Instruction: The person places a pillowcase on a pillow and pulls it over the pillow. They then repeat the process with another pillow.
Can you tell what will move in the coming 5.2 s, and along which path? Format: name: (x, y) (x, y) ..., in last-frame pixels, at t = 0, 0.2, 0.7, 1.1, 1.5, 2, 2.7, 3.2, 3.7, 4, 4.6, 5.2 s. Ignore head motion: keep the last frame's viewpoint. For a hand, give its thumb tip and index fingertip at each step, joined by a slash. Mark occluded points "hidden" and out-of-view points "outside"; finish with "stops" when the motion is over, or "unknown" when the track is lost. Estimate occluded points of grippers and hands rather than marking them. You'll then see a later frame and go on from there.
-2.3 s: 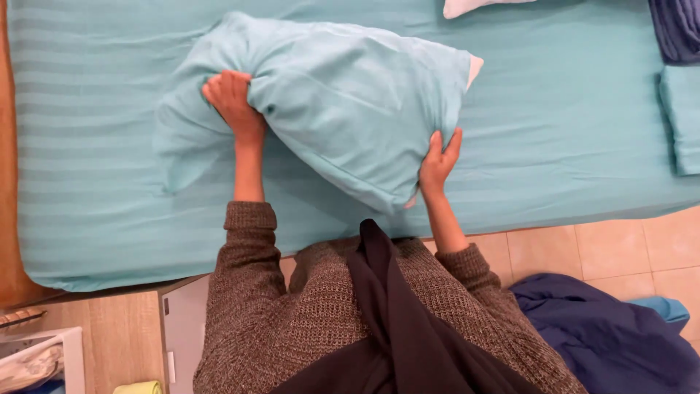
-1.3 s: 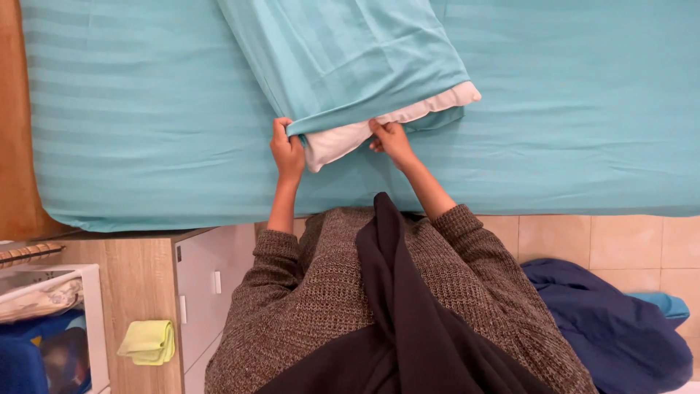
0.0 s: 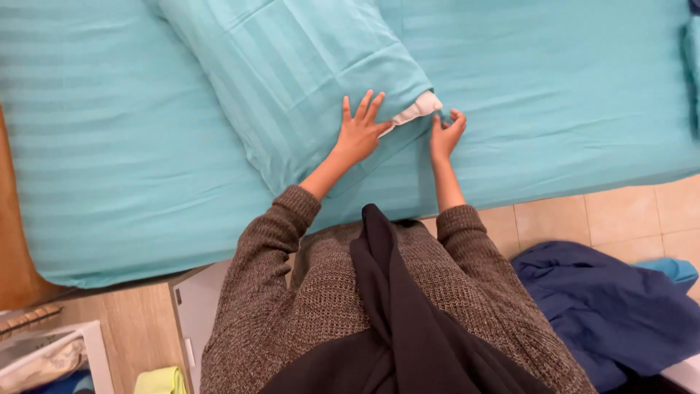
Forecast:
teal striped pillowcase: (301, 82) (301, 74) (300, 73) (318, 91) (321, 101) (311, 96) (307, 87) (312, 69) (305, 61) (308, 70) (306, 79) (311, 81)
white pillow: (416, 109) (429, 103) (375, 114) (372, 143) (350, 162) (364, 146) (383, 124) (344, 111) (339, 107) (347, 123) (340, 133) (366, 140)
left hand: (378, 137)/(390, 122) (402, 115)/(422, 106) (387, 98)/(380, 94) (346, 140)/(352, 124) (341, 159)/(335, 145) (300, 215)/(306, 205) (317, 159)/(342, 145) (293, 112)/(308, 100) (283, 102)/(299, 90) (302, 119)/(317, 110) (306, 137)/(322, 126) (329, 141)/(338, 124)
right hand: (433, 114)/(448, 109) (438, 102)/(443, 96) (459, 124)/(455, 121) (481, 169)/(484, 166) (362, 162)/(364, 150) (354, 130)/(350, 132) (364, 148)/(356, 139) (334, 162)/(327, 136) (340, 159)/(338, 155) (362, 181)/(360, 177) (333, 172)/(333, 156) (324, 202)/(330, 191)

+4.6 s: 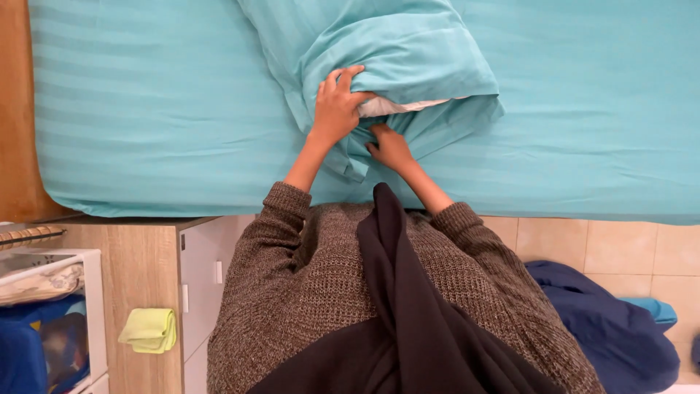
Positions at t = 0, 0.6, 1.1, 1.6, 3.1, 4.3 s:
teal striped pillowcase: (366, 44) (373, 47) (369, 57) (369, 66) (373, 44) (370, 43)
white pillow: (392, 106) (410, 119) (393, 123) (396, 131) (431, 110) (436, 110)
left hand: (356, 103)/(375, 95) (372, 113)/(386, 98) (334, 112)/(356, 108) (340, 139)/(345, 139) (348, 98)/(355, 88) (404, 110)/(414, 105)
right hand: (367, 146)/(371, 130) (362, 172)/(369, 162) (357, 162)/(355, 151) (354, 151)/(357, 150) (376, 111)/(386, 106) (415, 139)/(420, 125)

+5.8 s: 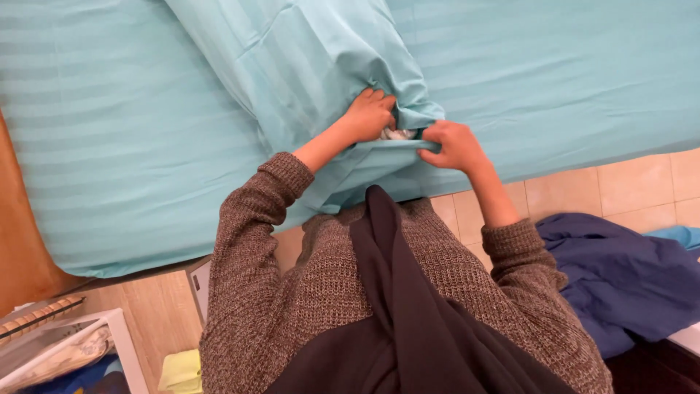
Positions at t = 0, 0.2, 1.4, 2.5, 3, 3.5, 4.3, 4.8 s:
teal striped pillowcase: (306, 66) (301, 70) (305, 60) (304, 61) (302, 72) (316, 84) (322, 65) (357, 33)
white pillow: (398, 134) (392, 132) (357, 124) hidden hidden hidden hidden hidden
left hand: (390, 124)/(395, 127) (395, 119)/(401, 119) (324, 141)/(332, 141) (301, 146)/(296, 133) (283, 159)/(289, 151) (309, 197)/(323, 190) (290, 134)/(290, 125) outside
right hand: (417, 154)/(428, 145) (401, 137)/(409, 126) (406, 99)/(387, 101) (416, 85)/(416, 83) (414, 142)/(405, 129) (447, 113)/(440, 104) (382, 153)/(387, 129) (481, 90)/(497, 72)

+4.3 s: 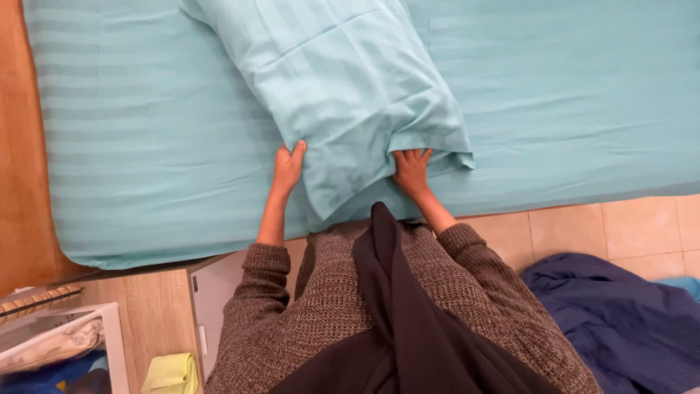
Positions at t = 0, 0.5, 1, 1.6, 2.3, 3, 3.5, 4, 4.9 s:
teal striped pillowcase: (339, 82) (373, 55) (358, 132) (360, 136) (356, 134) outside outside stops
left hand: (303, 140)/(304, 133) (554, 1)/(543, 6) (349, 109)/(352, 97) (269, 132)/(249, 109) (251, 153)/(231, 158) outside (366, 43)/(349, 20) (402, 59)/(393, 34) (393, 77)/(387, 60)
right hand: (388, 168)/(394, 146) (485, 115)/(500, 101) (487, 124)/(495, 125) (484, 141)/(499, 128) (460, 164)/(485, 139) outside (432, 20)/outside outside (522, 51)/(512, 67)

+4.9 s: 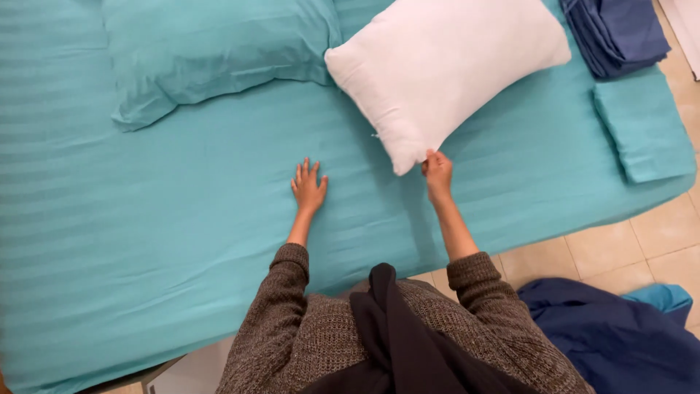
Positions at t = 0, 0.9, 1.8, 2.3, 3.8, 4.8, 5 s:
white pillow: (446, 63) (411, 114) (416, 135) (405, 139) stops
teal pillowcase: (643, 126) (643, 126) (643, 126) (645, 106) (502, 149) (509, 155) (499, 165)
left hand: (325, 176)/(317, 161) (349, 199)/(346, 196) (385, 182)/(366, 167) (470, 163)/(464, 141) (502, 173)/(501, 179) (483, 178)/(488, 181) (410, 195)/(419, 194)
right hand: (429, 149)/(425, 163) (511, 123)/(537, 113) (633, 157)/(649, 148) (666, 132)/(670, 123) (548, 195)/(544, 167) (587, 152)/(588, 154) (638, 128)/(631, 132)

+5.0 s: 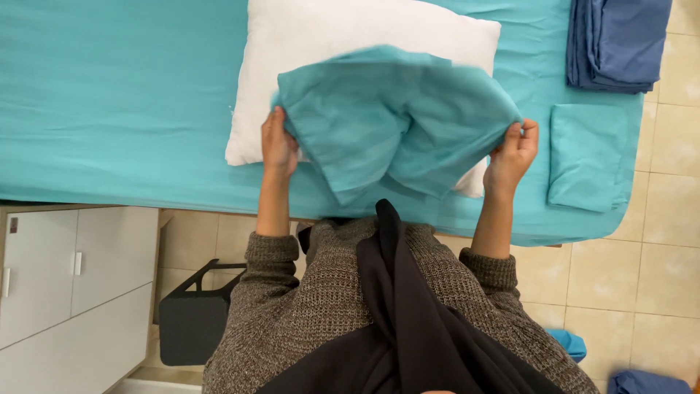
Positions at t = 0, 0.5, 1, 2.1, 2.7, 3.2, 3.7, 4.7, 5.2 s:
teal pillowcase: (392, 120) (373, 118) (376, 124) (364, 123) (355, 119) (260, 122) (128, 132) (74, 77) (88, 80)
left hand: (277, 108)/(290, 112) (177, 104)/(191, 96) (271, 149)/(264, 114) (305, 126)/(267, 96) (319, 202)/(301, 186) (168, 164)/(175, 163) (45, 202)/(39, 198) (4, 28)/outside (200, 148)/(192, 129)
right hand: (516, 121)/(511, 124) (571, 86)/(572, 84) (456, 121)/(463, 116) (461, 110)/(478, 92) (345, 93)/(356, 28) (249, 16)/(248, 21) (139, 14)/outside (169, 23)/outside (218, 54)/(238, 38)

